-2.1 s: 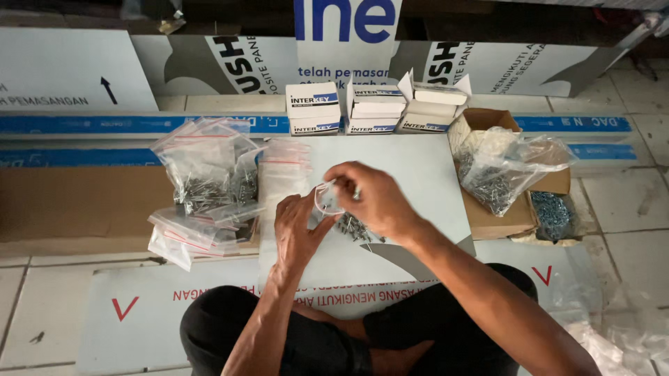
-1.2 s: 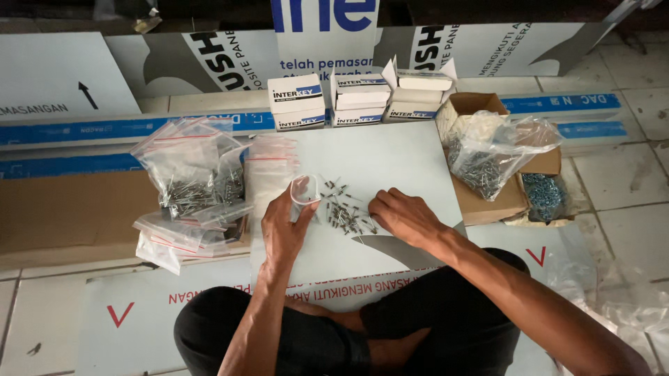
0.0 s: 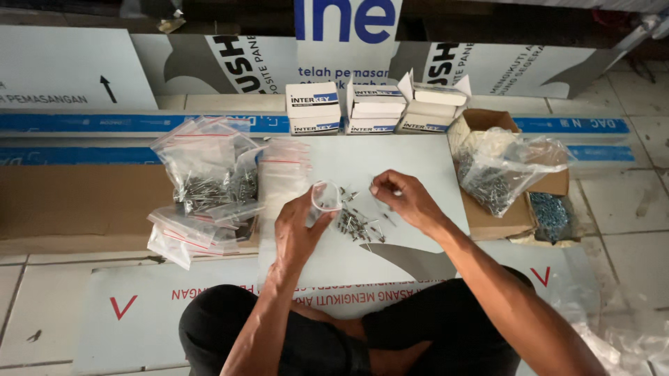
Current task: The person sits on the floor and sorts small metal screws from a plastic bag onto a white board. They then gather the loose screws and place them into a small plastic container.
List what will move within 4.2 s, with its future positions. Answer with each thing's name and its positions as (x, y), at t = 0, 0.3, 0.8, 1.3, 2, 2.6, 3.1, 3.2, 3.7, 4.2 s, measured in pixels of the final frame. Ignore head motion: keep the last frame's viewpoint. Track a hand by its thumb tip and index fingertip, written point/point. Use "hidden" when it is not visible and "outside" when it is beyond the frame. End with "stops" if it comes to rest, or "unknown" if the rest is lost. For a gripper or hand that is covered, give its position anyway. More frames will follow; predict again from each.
right hand: (372, 190)/(373, 189) (336, 200)/(334, 191) (400, 191)/(389, 186) (378, 197)/(375, 188) (383, 200)/(379, 191) (333, 193)/(325, 187) (388, 220)/(386, 215) (390, 220)/(387, 214) (378, 225)/(372, 220) (328, 184)/(325, 176)

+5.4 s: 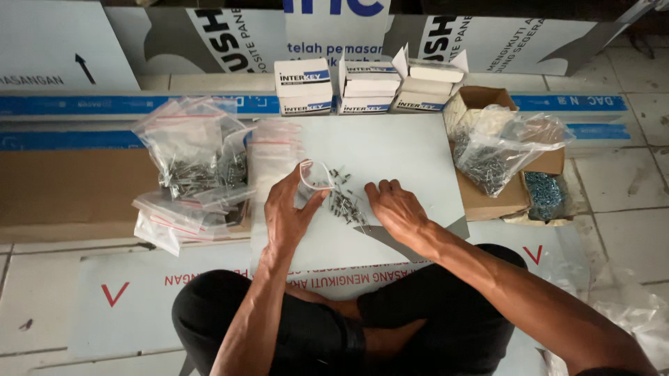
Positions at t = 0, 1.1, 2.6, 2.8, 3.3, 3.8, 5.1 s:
small clear zip bag with metal rivets: (314, 181) (315, 185) (313, 180) (313, 179) (315, 180) (317, 182) (286, 185)
left hand: (331, 191)/(305, 163) (335, 195)/(311, 167) (326, 190)/(302, 165) (329, 188)/(305, 161) (329, 189)/(305, 163) (331, 191)/(306, 163) (266, 174)/(304, 164)
right hand: (387, 207)/(376, 198) (319, 176)/(312, 167) (377, 183)/(375, 179) (387, 178)/(382, 174) (389, 197)/(383, 192) (319, 166)/(326, 160) (370, 191)/(359, 175)

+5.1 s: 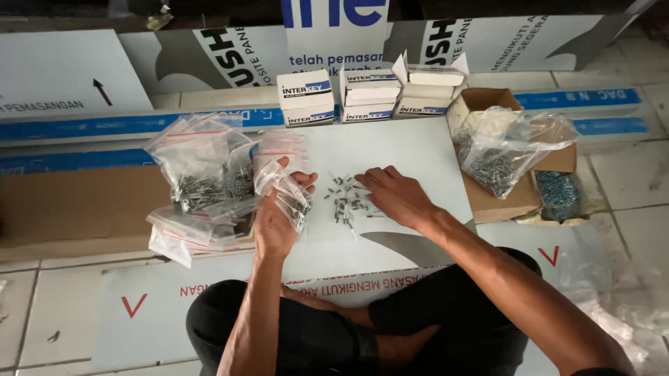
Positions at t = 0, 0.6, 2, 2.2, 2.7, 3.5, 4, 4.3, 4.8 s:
small clear zip bag with metal rivets: (286, 195) (285, 193) (307, 193) (301, 192) (298, 192) (306, 192) (303, 193) (300, 192) (296, 191)
left hand: (266, 186)/(303, 173) (269, 187)/(291, 171) (329, 199)/(304, 169) (325, 197)/(299, 169) (323, 193)/(296, 166) (330, 199)/(303, 167) (326, 199)/(300, 168) (324, 195)/(298, 166) (321, 193)/(292, 166)
right hand: (371, 197)/(360, 182) (371, 197)/(362, 187) (344, 158)/(340, 150) (352, 180)/(335, 169) (361, 177)/(364, 176) (307, 181)/(307, 176) (308, 189)/(303, 168) (380, 169)/(375, 166) (341, 175)/(337, 166)

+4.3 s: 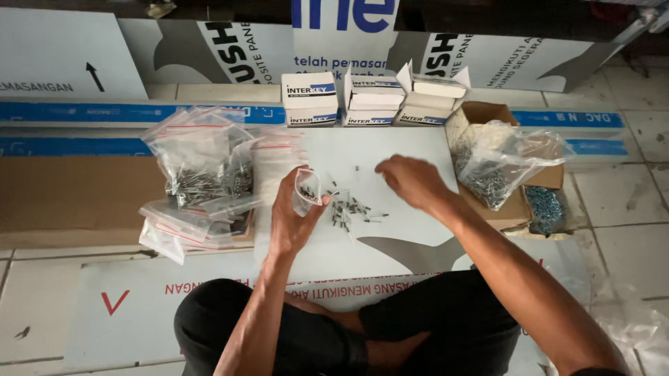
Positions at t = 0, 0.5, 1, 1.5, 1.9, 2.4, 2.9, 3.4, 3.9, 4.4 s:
pinch of metal rivets: hidden hidden hidden hidden hidden hidden hidden (367, 201) (345, 193) (321, 196)
right hand: (384, 174)/(378, 171) (344, 178)/(340, 168) (382, 199)/(379, 193) (394, 209)/(391, 204) (311, 171)/(313, 168) (313, 184)/(316, 180) (371, 217)/(364, 202) (373, 206)/(372, 203) (349, 182)/(353, 178) (327, 194)/(324, 181)

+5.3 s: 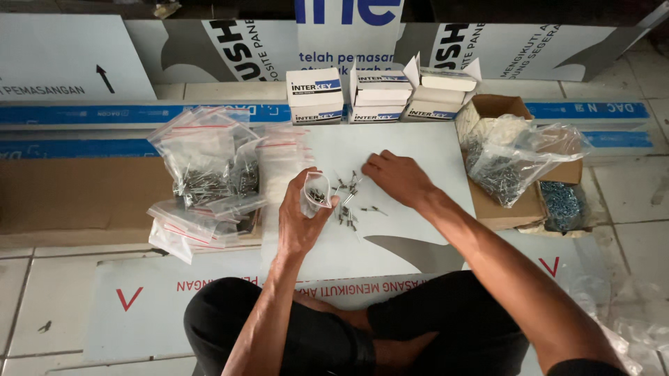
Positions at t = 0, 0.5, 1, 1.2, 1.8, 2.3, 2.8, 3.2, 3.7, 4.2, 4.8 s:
small clear zip bag with metal rivets: (316, 195) (316, 195) (314, 195) (315, 193) (316, 194) (322, 193) (331, 187) (336, 180) (340, 171) stops
left hand: (340, 199)/(313, 169) (340, 199)/(313, 170) (339, 199)/(312, 169) (339, 198)/(313, 168) (335, 203)/(313, 169) (345, 210)/(314, 168) (317, 164)/(322, 168) (320, 156)/(325, 167) (329, 143)/(328, 145) (333, 149)/(334, 152) (318, 148)/(332, 157)
right hand: (377, 177)/(371, 175) (360, 174)/(364, 172) (361, 178)/(368, 172) (355, 158)/(356, 161) (328, 190)/(320, 182) (343, 185)/(329, 174) (344, 173)/(344, 174) (347, 151)/(340, 162) (338, 148)/(336, 151) (362, 142)/(350, 151) (366, 157)/(353, 159)

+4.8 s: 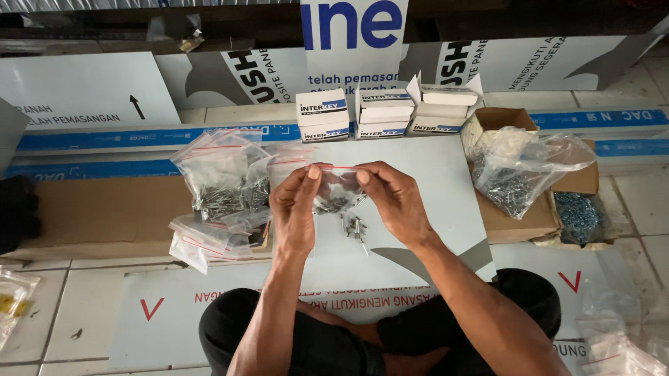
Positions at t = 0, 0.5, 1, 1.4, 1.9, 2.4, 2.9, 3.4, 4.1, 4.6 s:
small clear zip bag with metal rivets: (337, 190) (336, 194) (269, 192) (219, 179) (225, 179) stops
empty clear zip bag with red seal: hidden hidden hidden (294, 191) (294, 191) (294, 191) (316, 185) (375, 218) (381, 238) (388, 215)
left hand: (315, 166)/(330, 173) (315, 166)/(333, 172) (252, 161)/(259, 159) (196, 148)/(194, 150) (181, 138)/(171, 127) (306, 180)/(300, 153) (308, 178)/(306, 161) (318, 203)/(297, 155) (354, 196)/(361, 189) (374, 201)/(370, 188)
right hand: (361, 173)/(350, 175) (345, 175)/(342, 174) (379, 175)/(375, 149) (434, 200)/(428, 194) (476, 211)/(467, 205) (546, 251)/(537, 243) (537, 247)/(526, 241) (531, 247)/(519, 241) (378, 218)/(370, 208) (374, 201)/(372, 204)

